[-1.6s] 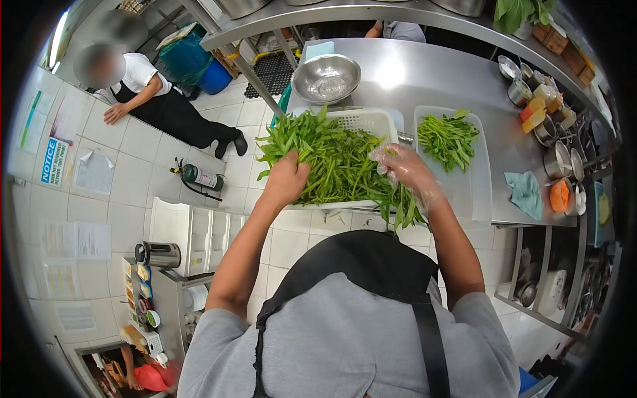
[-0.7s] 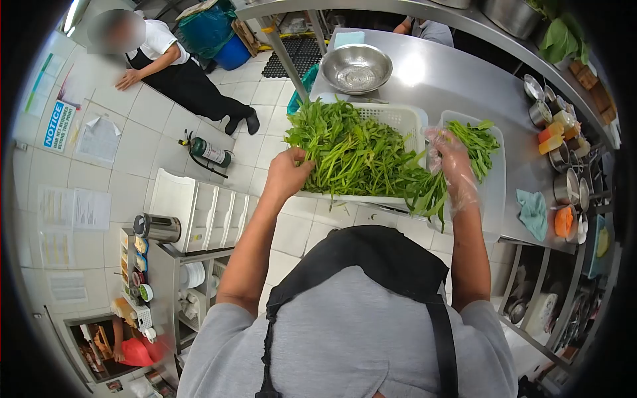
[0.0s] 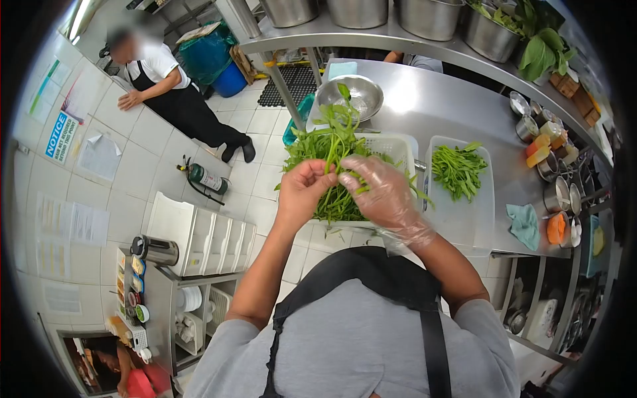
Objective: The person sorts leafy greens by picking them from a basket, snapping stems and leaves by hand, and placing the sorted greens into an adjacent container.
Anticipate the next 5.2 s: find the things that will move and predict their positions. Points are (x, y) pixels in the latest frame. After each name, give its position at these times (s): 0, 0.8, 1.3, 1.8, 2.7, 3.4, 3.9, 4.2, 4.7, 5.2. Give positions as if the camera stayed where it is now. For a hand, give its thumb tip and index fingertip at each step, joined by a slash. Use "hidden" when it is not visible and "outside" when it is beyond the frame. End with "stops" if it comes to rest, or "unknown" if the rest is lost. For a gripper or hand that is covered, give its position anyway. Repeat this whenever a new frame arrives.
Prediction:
bunch of trimmed leafy greens: (383, 187) (371, 170) (380, 144) (395, 151) (448, 185) (423, 197) (472, 189) (477, 204) (432, 218) (395, 231)
leafy green sprig: (336, 134) (319, 133) (321, 141) (346, 161) (428, 122) (406, 147) hidden hidden hidden hidden
handful of leafy green stalks: hidden hidden hidden hidden hidden hidden hidden hidden (314, 166) (307, 134)
left hand: (333, 176)/(332, 167) (308, 176)/(307, 168) (316, 187)/(316, 175) (338, 179)/(341, 168) (371, 188)/(369, 170) (397, 166)/(395, 159) (392, 201)/(398, 188) (301, 188)/(296, 178) (337, 184)/(332, 178) (293, 158)/(303, 157)
right hand: (346, 180)/(346, 169) (335, 170)/(322, 149) (348, 172)/(332, 158) (360, 176)/(352, 164) (464, 128)/(459, 120) (435, 136)/(424, 132) (494, 144)/(488, 141) (501, 163)/(495, 160) (433, 162)/(427, 163) (354, 200)/(356, 183)

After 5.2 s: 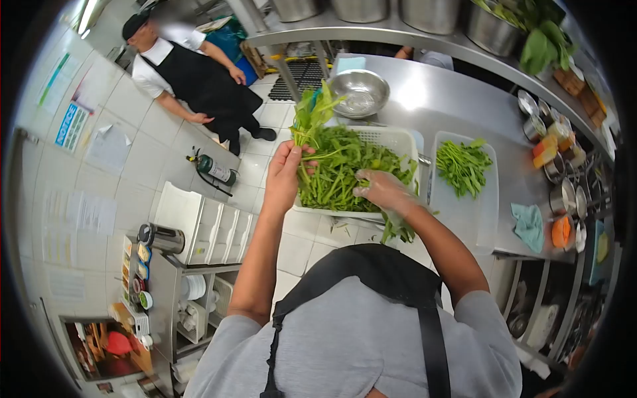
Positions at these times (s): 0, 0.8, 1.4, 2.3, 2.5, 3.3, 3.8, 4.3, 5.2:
bunch of trimmed leafy greens: (397, 224) (415, 194) (388, 159) (414, 180) (408, 180) (407, 177) (416, 174) (419, 175) (399, 161)
handful of leafy green stalks: (311, 124) (298, 121) (325, 130) (329, 124) (337, 125) (362, 140) (369, 139) (366, 152) (364, 165)
left hand: (296, 147)/(306, 147) (287, 135)/(306, 137) (321, 149)/(335, 148) (313, 140)/(324, 144) (323, 145)/(325, 151) (348, 155)/(347, 155) (347, 148)/(345, 150) (349, 163)/(345, 161) (357, 151)/(356, 154)
right hand: (357, 191)/(359, 175) (394, 159)/(398, 148) (353, 103)/(355, 94) (401, 135)/(406, 123) (407, 137)/(414, 122) (381, 156)/(391, 147) (398, 131)/(393, 130) (390, 130)/(390, 121) (383, 122)/(384, 118)

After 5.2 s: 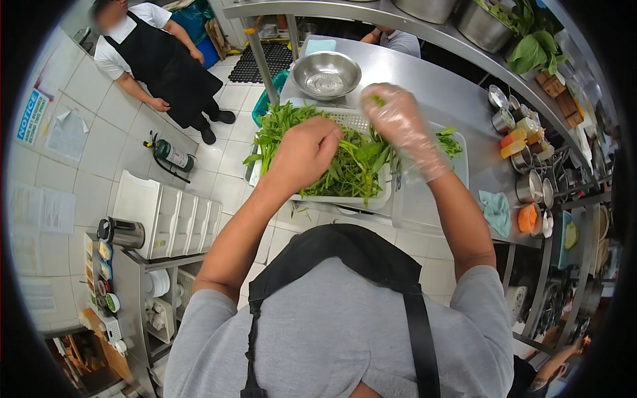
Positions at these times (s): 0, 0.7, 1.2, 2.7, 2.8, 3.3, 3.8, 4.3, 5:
bunch of trimmed leafy greens: (380, 144) (426, 157) (453, 167) (440, 146) stops
handful of leafy green stalks: (343, 147) (318, 102) (374, 111) hidden hidden hidden hidden hidden hidden
leafy green sprig: hidden hidden hidden hidden hidden (303, 156) (278, 112) (309, 146) (264, 134)
left hand: (336, 131)/(335, 135) (293, 102)/(305, 103) (340, 118)/(350, 118) (273, 172)/(267, 165) (275, 171)/(270, 164) (294, 174)/(289, 171) (269, 142)/(270, 136) (305, 159)/(300, 158) (280, 146)/(282, 146)
right hand: (366, 102)/(365, 99) (453, 110)/(444, 109) (498, 122)/(482, 135) (404, 144)/(409, 131) (387, 158)/(391, 149) (351, 174)/(351, 162) (366, 163)/(370, 151) (384, 165)/(386, 154) (361, 176)/(362, 164)

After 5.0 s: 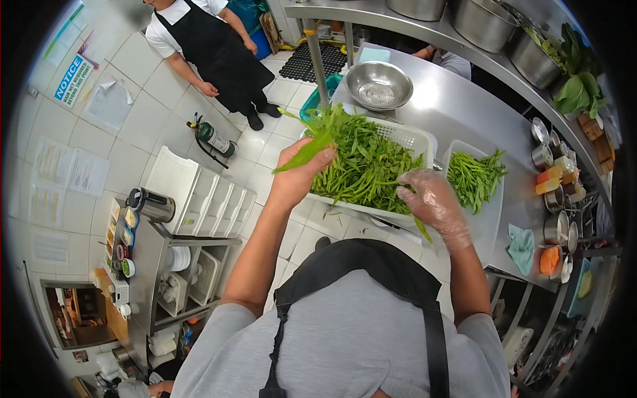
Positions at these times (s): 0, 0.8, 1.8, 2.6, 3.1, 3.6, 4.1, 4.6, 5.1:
leafy green sprig: (317, 137) (374, 156) hidden hidden hidden hidden hidden hidden hidden
clump of leafy greens: hidden hidden (353, 157) (363, 130) (348, 130) (347, 127) hidden hidden hidden
small bunch of plucked leaves: hidden hidden (426, 222) hidden hidden hidden (424, 209) (424, 208) (391, 188)
left hand: (330, 151)/(331, 151) (372, 157)/(374, 155) (367, 192)/(357, 184) (355, 163)/(351, 143) (335, 149)/(319, 129) (339, 154)/(335, 148) (355, 177)/(359, 171) (321, 131)/(323, 131) (339, 141)/(340, 146)
right hand: (402, 192)/(404, 182) (395, 173)/(398, 160) (423, 188)/(421, 181) (394, 195)/(394, 183) (418, 186)/(419, 176) (386, 181)/(381, 166) (422, 173)/(417, 166) (429, 181)/(423, 177) (376, 186)/(371, 174)

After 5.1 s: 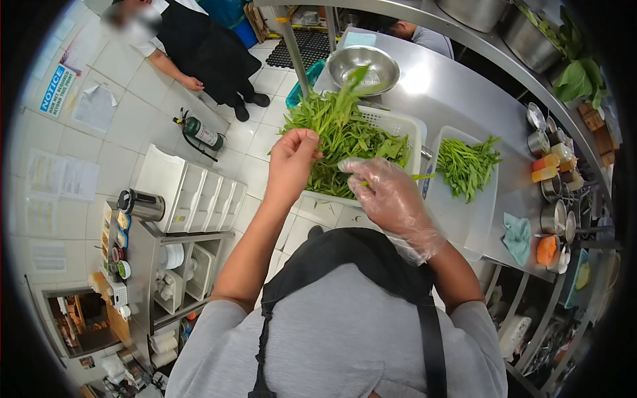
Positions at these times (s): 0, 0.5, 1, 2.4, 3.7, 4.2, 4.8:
leafy green sprig: (338, 104) (346, 149) hidden hidden hidden hidden hidden
bunch of long leafy stalks: hidden hidden hidden hidden (314, 113) (316, 116) (324, 127)
small bunch of plucked leaves: (370, 182) (388, 138) (390, 178) (365, 148) hidden hidden hidden
left hand: (314, 133)/(317, 138) (336, 150)/(334, 148) (362, 173)/(363, 163) (317, 134)/(312, 131) (298, 130)/(295, 128) (297, 138)/(294, 135) (313, 142)/(310, 138)
right hand: (353, 181)/(347, 168) (365, 153)/(365, 148) (387, 159)/(388, 158) (349, 147)/(349, 137) (351, 182)/(349, 167) (333, 170)/(340, 178) (321, 164)/(330, 162)

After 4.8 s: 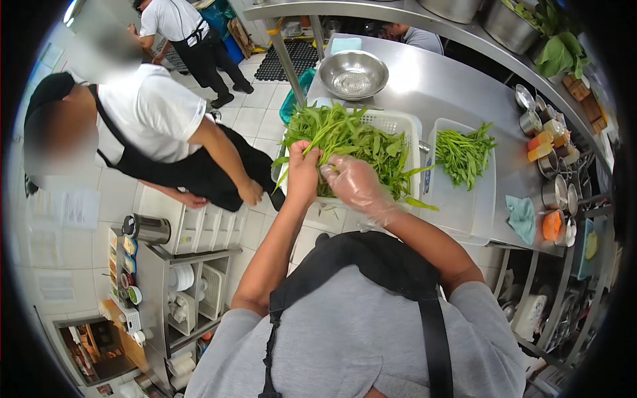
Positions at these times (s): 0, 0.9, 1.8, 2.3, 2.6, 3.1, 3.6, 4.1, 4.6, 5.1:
bunch of long leafy stalks: (323, 132) (309, 128) (316, 122) (324, 132) (317, 134) (331, 142) (338, 140) (341, 137) (321, 132) (328, 131)
small bunch of plucked leaves: hidden hidden (431, 154) (396, 171) (394, 191) (427, 131) (400, 163) (401, 154) (428, 153) (479, 185)
left hand: (315, 148)/(311, 145) (306, 125)/(310, 123) (318, 113)/(324, 113) (335, 123)/(338, 125) (317, 118)/(329, 125) (320, 120)/(341, 127) (355, 141)/(357, 138) (357, 147)/(359, 136) (326, 119)/(334, 114) (342, 114)/(347, 112)
right hand: (325, 168)/(333, 166) (359, 164)/(359, 158) (410, 141)/(411, 134) (380, 160)/(379, 148) (376, 183)/(378, 173) (413, 118)/(407, 105) (389, 158)/(389, 150) (389, 156)/(386, 148) (438, 120)/(432, 117) (504, 148)/(497, 141)

